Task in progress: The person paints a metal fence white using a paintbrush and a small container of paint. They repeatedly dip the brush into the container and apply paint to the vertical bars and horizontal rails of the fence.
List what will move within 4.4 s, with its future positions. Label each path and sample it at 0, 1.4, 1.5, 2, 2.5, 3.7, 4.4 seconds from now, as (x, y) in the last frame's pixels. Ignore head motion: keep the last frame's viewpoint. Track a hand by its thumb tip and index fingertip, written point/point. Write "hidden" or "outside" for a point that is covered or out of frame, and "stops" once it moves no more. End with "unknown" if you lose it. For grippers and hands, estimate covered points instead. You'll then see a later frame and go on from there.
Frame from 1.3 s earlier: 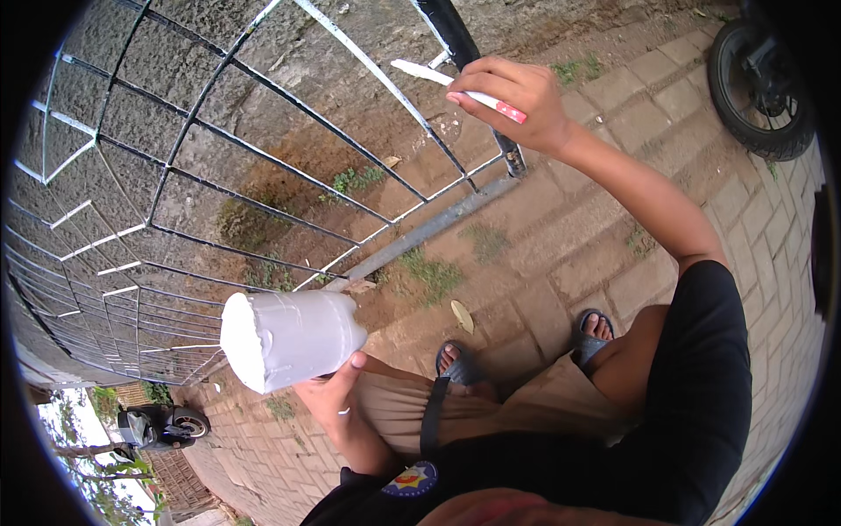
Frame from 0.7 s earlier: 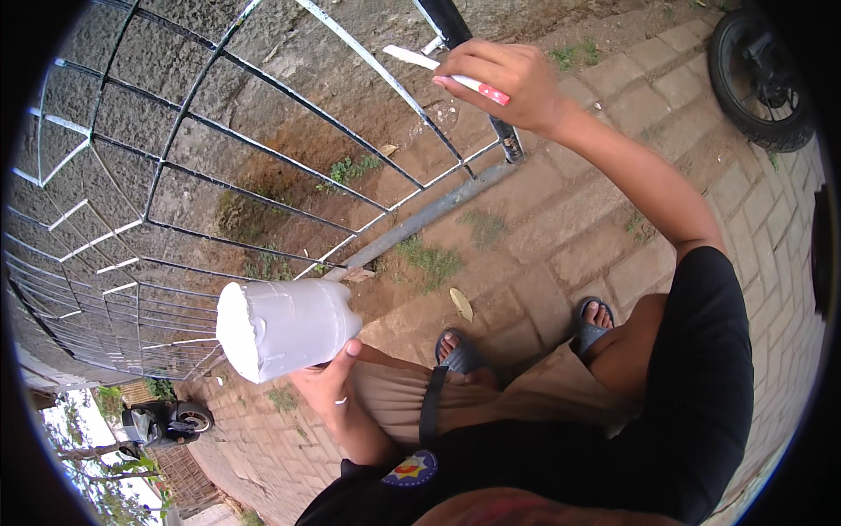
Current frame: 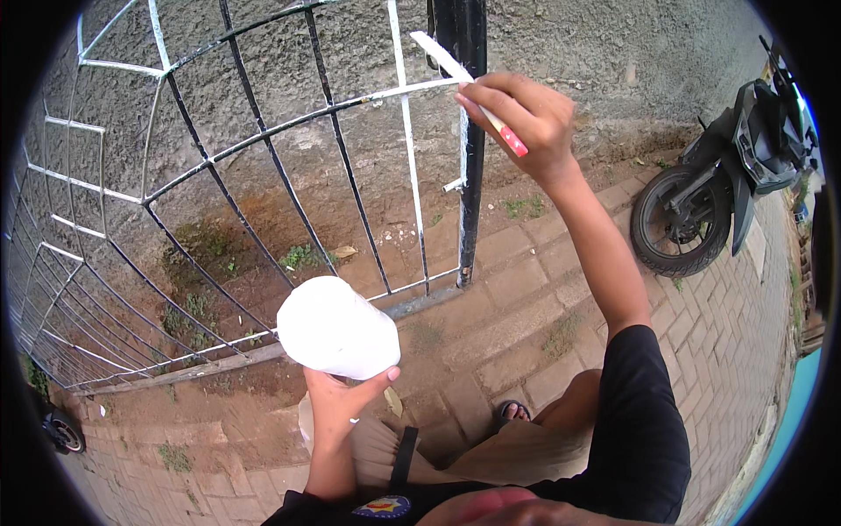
paintbrush with red-tipped handle: (468, 87) outside (430, 46) (441, 202) (441, 199) (481, 100) (488, 145)
translucent plastic paint container: (338, 330) (358, 316) (355, 317) (360, 337) (342, 342) (349, 321) (370, 307)
left hand: (395, 370)/(347, 318) (410, 359)/(357, 307) (410, 359)/(354, 305) (420, 383)/(369, 330) (404, 382)/(356, 335) (406, 357)/(350, 311) (420, 345)/(362, 298)
right hand: (466, 100)/(473, 94) outside (433, 58)/(436, 49) (446, 214)/(446, 209) (451, 214)/(448, 210) (490, 98)/(489, 97) (505, 117)/(495, 135)

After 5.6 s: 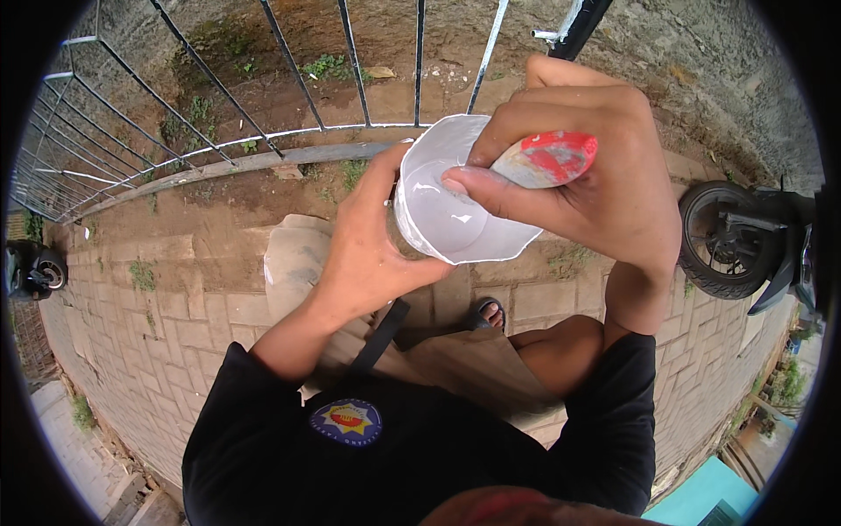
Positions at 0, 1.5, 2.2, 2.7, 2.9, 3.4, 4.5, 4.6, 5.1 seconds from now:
paintbrush with red-tipped handle: (515, 167) (624, 98) (585, 28) (517, 121) (526, 108) (502, 126) (513, 127) (504, 112) (493, 134)
translucent plastic paint container: (460, 193) (420, 154) (364, 136) (248, 187) (252, 186) (257, 189) (280, 168) (287, 165) (285, 160)
left hand: (455, 259)/(423, 160) (443, 232)/(396, 131) (409, 219)/(359, 136) (324, 237)/(276, 172) (322, 236)/(277, 171) (330, 242)/(281, 169) (345, 224)/(298, 155) (350, 221)/(305, 151) (348, 215)/(302, 149)
right hand: (470, 181)/(495, 158) (657, 59)/(645, 63) (628, 23)/(604, 31) (534, 130)/(531, 130) (539, 121)/(535, 120) (504, 131)/(506, 131) (520, 131)/(517, 132) (513, 115)/(509, 116) (498, 133)/(496, 135)

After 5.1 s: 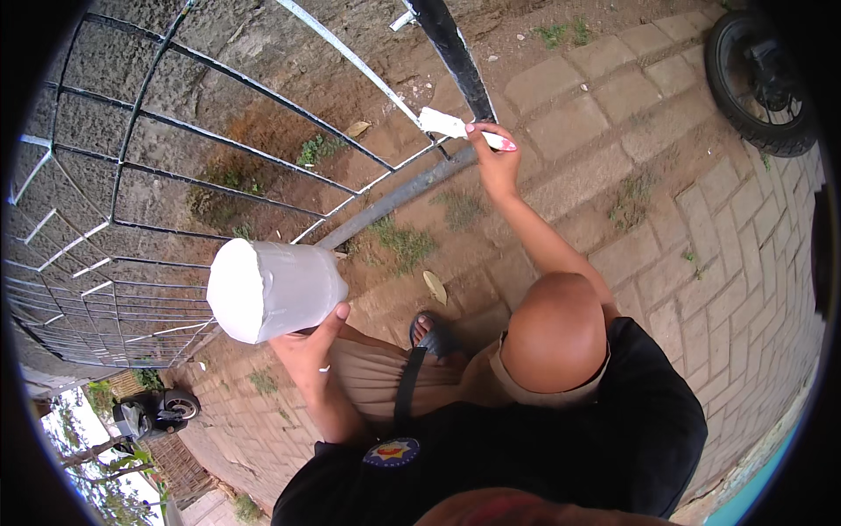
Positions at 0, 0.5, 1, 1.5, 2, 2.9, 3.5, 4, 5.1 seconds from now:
paintbrush with red-tipped handle: (467, 130) (472, 139) (465, 135) (476, 140) (456, 158) (482, 141) (497, 143) (472, 157) (525, 144)
translucent plastic paint container: (275, 289) (267, 305) (263, 310) stops
left hand: (343, 304)/(288, 269) (335, 314)/(276, 282) (333, 319)/(272, 287) (332, 321)/(269, 289) (330, 321)/(276, 291) (332, 316)/(280, 288) (331, 319)/(274, 290) (328, 322)/(269, 291) (328, 320)/(266, 292)
right hand: (470, 127)/(473, 128) (476, 142)/(478, 143) (470, 136)/(473, 135) (480, 143)/(483, 143) (456, 164)/(462, 158) (483, 140)/(491, 145) (497, 141)/(504, 146) (470, 162)/(479, 160) (526, 146)/(533, 149)

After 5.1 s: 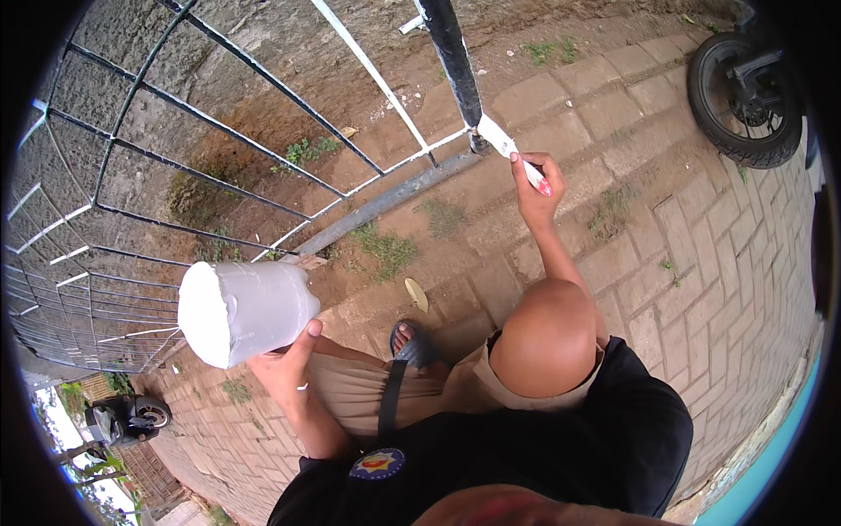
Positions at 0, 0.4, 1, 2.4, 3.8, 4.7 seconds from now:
paintbrush with red-tipped handle: (513, 154) (523, 160) (511, 163) (513, 164) (329, 135) (372, 183)
translucent plastic paint container: (247, 312) (252, 301) (248, 298) (248, 290) (422, 216) (417, 221)
left hand: (316, 321)/(250, 291) (317, 314)/(251, 281) (314, 308)/(249, 282) (318, 299)/(245, 272) (442, 280)/(370, 206) (438, 290)/(356, 212)
right hand: (513, 156)/(519, 160) (525, 159)/(527, 165) (517, 164)/(519, 169) (515, 160)/(518, 167) (292, 184)/(324, 134) (354, 228)/(351, 188)

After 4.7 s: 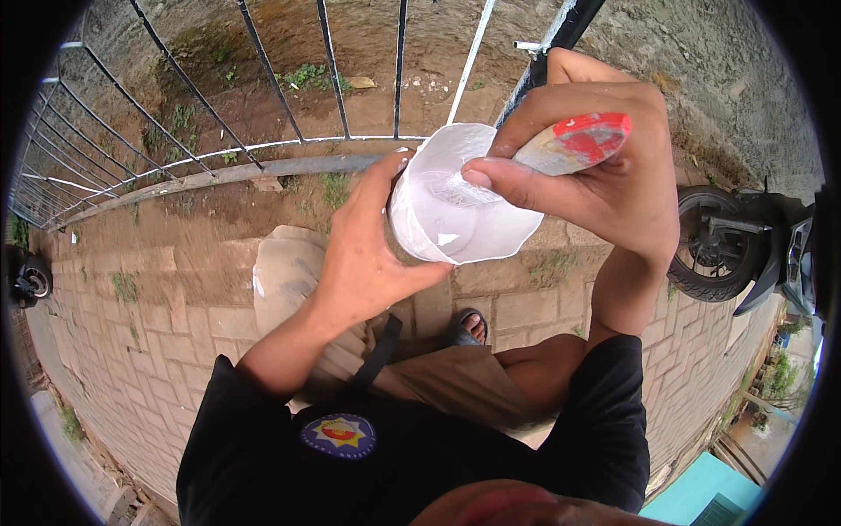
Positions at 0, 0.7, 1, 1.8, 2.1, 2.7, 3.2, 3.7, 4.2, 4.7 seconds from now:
paintbrush with red-tipped handle: (532, 158) (599, 132) (587, 127) (572, 142) (570, 145) (613, 116) (596, 79) (640, 60) (602, 71) (525, 130)
translucent plastic paint container: (460, 197) (442, 179) (431, 165) (435, 172) (433, 174) (387, 167) (390, 169) (370, 175) (361, 184) (359, 186)
left hand: (444, 263)/(406, 159) (443, 246)/(394, 147) (430, 236)/(372, 141) (434, 242)/(383, 147) (431, 240)/(377, 146) (418, 238)/(366, 148) (420, 245)/(370, 155) (413, 256)/(359, 165) (411, 265)/(371, 184) (409, 269)/(377, 199)
right hand: (481, 178)/(512, 149) (591, 95)/(612, 90) (574, 113)/(605, 98) (505, 140)/(545, 115) (500, 140)/(541, 121) (559, 93)/(580, 92) (620, 45)/(617, 57) (648, 55)/(650, 63) (593, 72)/(606, 74) (524, 138)/(530, 135)

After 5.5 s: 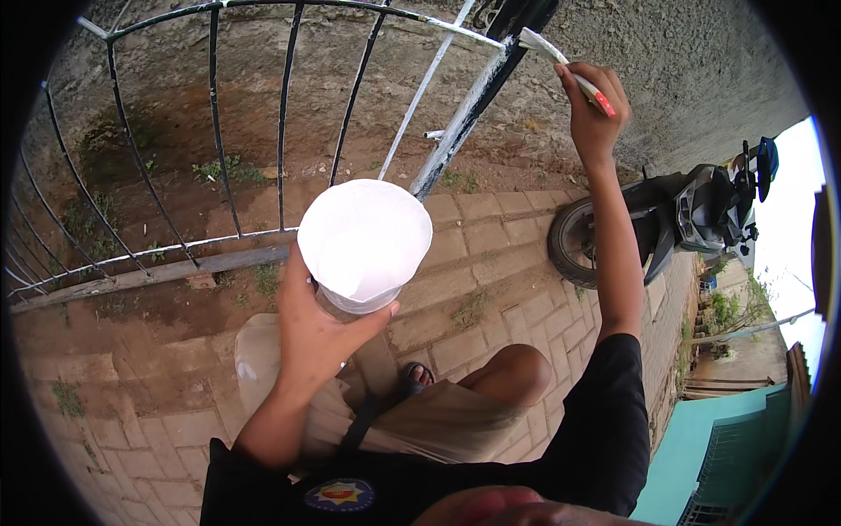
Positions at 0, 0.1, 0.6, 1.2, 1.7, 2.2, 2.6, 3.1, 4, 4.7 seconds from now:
paintbrush with red-tipped handle: (568, 68) (562, 74) (550, 68) (514, 104) (471, 169) (527, 113) (550, 104) (486, 144) (552, 107) (513, 124)
translucent plastic paint container: (364, 247) (364, 246) (360, 249) (344, 252) (339, 257) (344, 252) (344, 255) (342, 257) (338, 256) (320, 270)
left hand: (391, 308)/(336, 232) (390, 308)/(337, 230) (388, 307)/(334, 234) (380, 314)/(325, 240) (378, 317)/(324, 244) (385, 314)/(328, 244) (384, 317)/(332, 247) (387, 317)/(335, 252) (385, 317)/(336, 256) (378, 325)/(323, 260)
right hand: (560, 70)/(568, 69) (553, 76)/(561, 75) (546, 72)/(553, 67) (510, 111)/(516, 102) (469, 177)/(474, 169) (531, 115)/(535, 115) (547, 106)/(553, 107) (488, 151)/(493, 146) (550, 105)/(549, 106) (522, 123)/(521, 122)

